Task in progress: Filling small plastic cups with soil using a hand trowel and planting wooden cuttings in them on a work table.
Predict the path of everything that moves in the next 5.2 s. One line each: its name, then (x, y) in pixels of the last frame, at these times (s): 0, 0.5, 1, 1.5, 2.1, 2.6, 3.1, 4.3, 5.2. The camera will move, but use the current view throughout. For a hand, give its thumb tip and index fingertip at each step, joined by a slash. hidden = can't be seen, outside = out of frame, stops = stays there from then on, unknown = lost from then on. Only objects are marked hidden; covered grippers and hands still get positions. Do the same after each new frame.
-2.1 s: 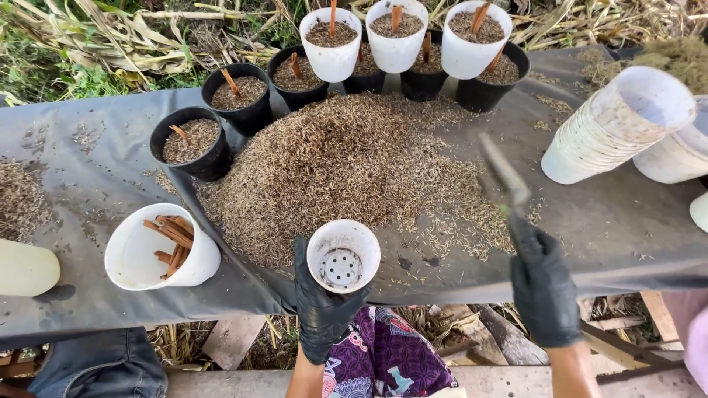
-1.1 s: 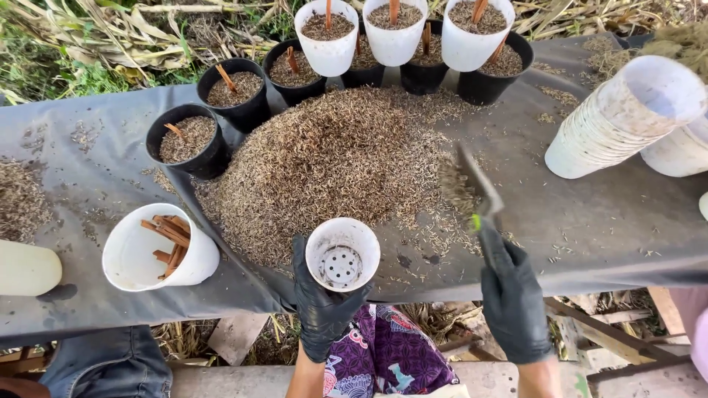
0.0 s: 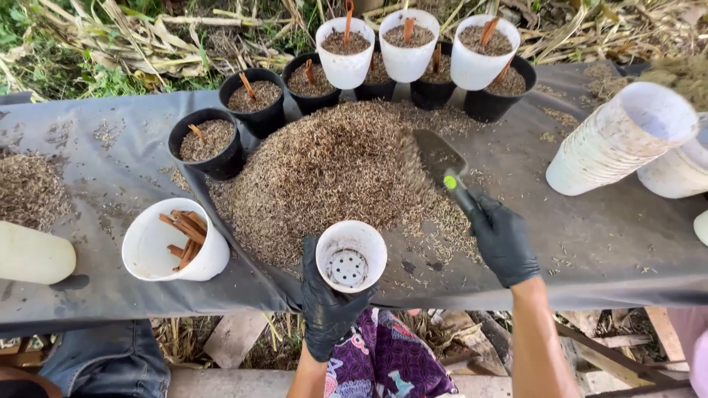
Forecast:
white plastic cup: (351, 256) (354, 256) (353, 256) (354, 255) (353, 256) (351, 255) (353, 254) (360, 227) (326, 227)
hand trowel with green mark: (448, 175) (492, 139) (451, 142) (444, 150) (428, 169) (430, 170) (412, 171) (436, 178) (493, 214)
left hand: (371, 284)/(310, 241) (375, 285)/(314, 240) (377, 280)/(313, 238) (377, 281)/(313, 241) (376, 282)/(311, 242) (375, 280)/(311, 240) (376, 279)/(312, 238) (386, 247)/(315, 209) (357, 246)/(283, 215)
right hand: (473, 206)/(466, 202) (505, 163)/(491, 149) (475, 179)/(464, 160) (464, 178)/(454, 164) (463, 183)/(446, 176) (462, 182)/(462, 174) (445, 176)/(441, 164) (484, 177)/(468, 162) (556, 218)/(543, 198)

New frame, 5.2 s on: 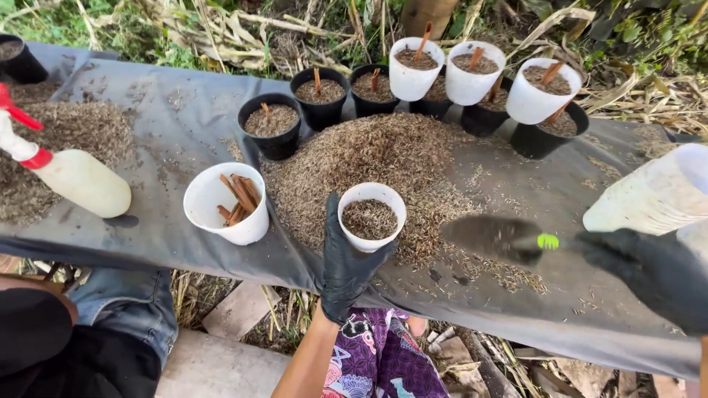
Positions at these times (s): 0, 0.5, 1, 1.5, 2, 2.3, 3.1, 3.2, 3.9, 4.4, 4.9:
white plastic cup: (371, 217) (360, 218) (373, 219) (378, 222) (381, 223) (381, 226) (377, 221) (392, 232) (358, 221) (370, 228) (390, 227)
hand trowel with green mark: (525, 241) (449, 212) (441, 208) (440, 211) (477, 198) (447, 208) (504, 162) (510, 169) (481, 207) (490, 208) (476, 208)
left hand: (394, 241)/(335, 197) (386, 242)/(324, 208) (392, 247)/(334, 200) (395, 250)/(345, 199) (397, 252)/(342, 200) (399, 254)/(346, 200) (399, 251)/(350, 202) (406, 258)/(358, 204) (378, 250)/(327, 199) (385, 257)/(338, 202) (404, 255)/(354, 197)
right hand: (590, 255)/(579, 235) (483, 220)/(478, 213) (477, 226)/(475, 206) (476, 230)/(483, 215) (526, 225)/(525, 199) (510, 211)/(502, 182) (572, 164)/(583, 155) (578, 189)/(584, 163) (516, 223)/(533, 218) (538, 237)/(545, 212) (545, 230)/(547, 212)

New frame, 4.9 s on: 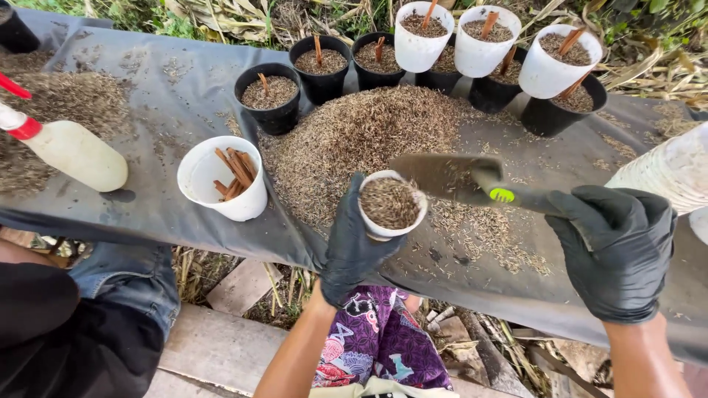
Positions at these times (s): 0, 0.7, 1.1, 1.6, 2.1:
left hand: (405, 234)/(354, 174) (406, 235)/(356, 175) (409, 243)/(373, 184) (401, 239)/(389, 206) (396, 239)/(395, 206)
right hand: (554, 211)/(559, 191) (527, 237)/(528, 214) (521, 236)/(524, 216) (516, 241)/(529, 220) (512, 240)/(528, 217)

